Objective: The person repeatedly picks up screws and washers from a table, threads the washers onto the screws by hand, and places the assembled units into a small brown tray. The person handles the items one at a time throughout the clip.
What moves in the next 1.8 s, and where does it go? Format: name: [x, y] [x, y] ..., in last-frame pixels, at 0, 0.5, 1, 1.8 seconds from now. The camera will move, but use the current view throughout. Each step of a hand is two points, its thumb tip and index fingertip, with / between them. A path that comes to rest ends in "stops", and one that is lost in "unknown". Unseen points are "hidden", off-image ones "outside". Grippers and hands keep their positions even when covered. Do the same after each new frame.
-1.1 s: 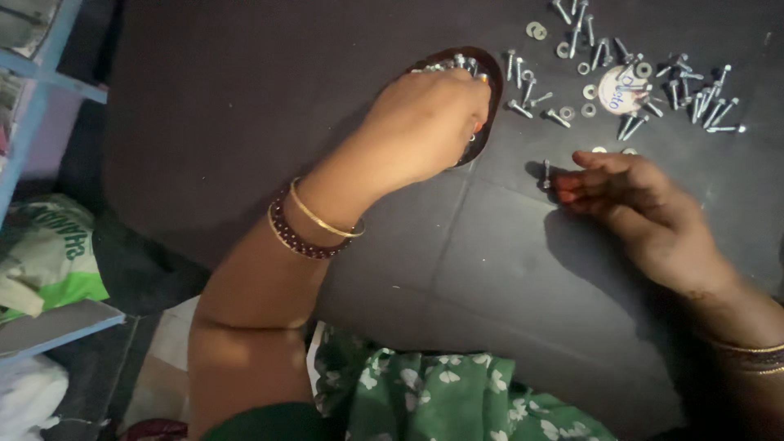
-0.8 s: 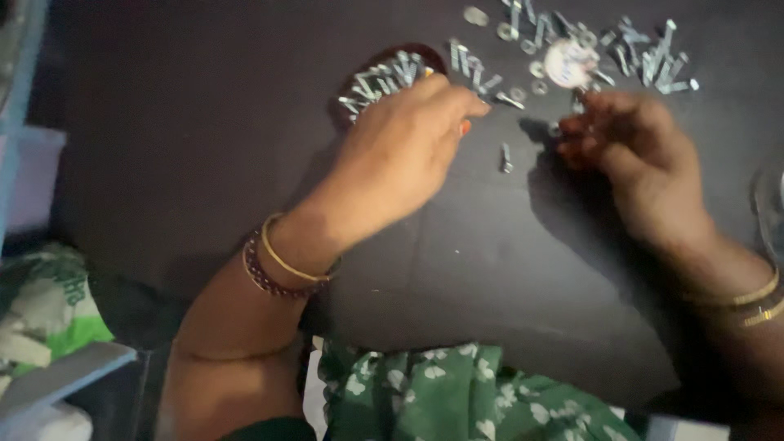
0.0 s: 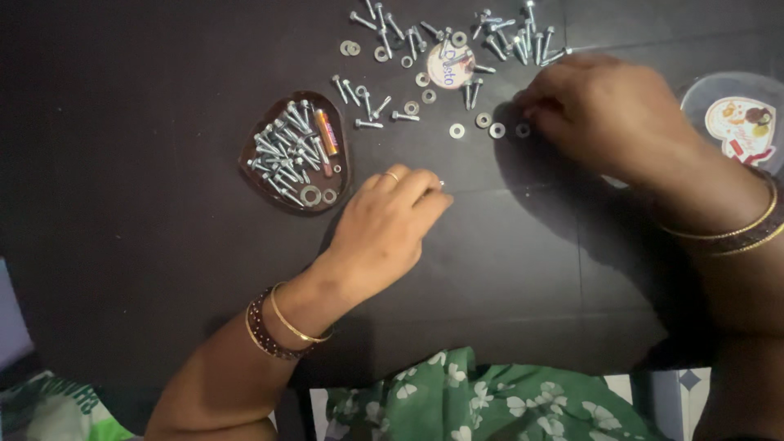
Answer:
left hand: [423, 216]/[446, 203] [429, 201]/[427, 188] [429, 204]/[422, 193] [421, 191]/[412, 180]
right hand: [537, 113]/[531, 102] [547, 127]/[535, 101] [522, 142]/[507, 121] [499, 112]/[491, 106]

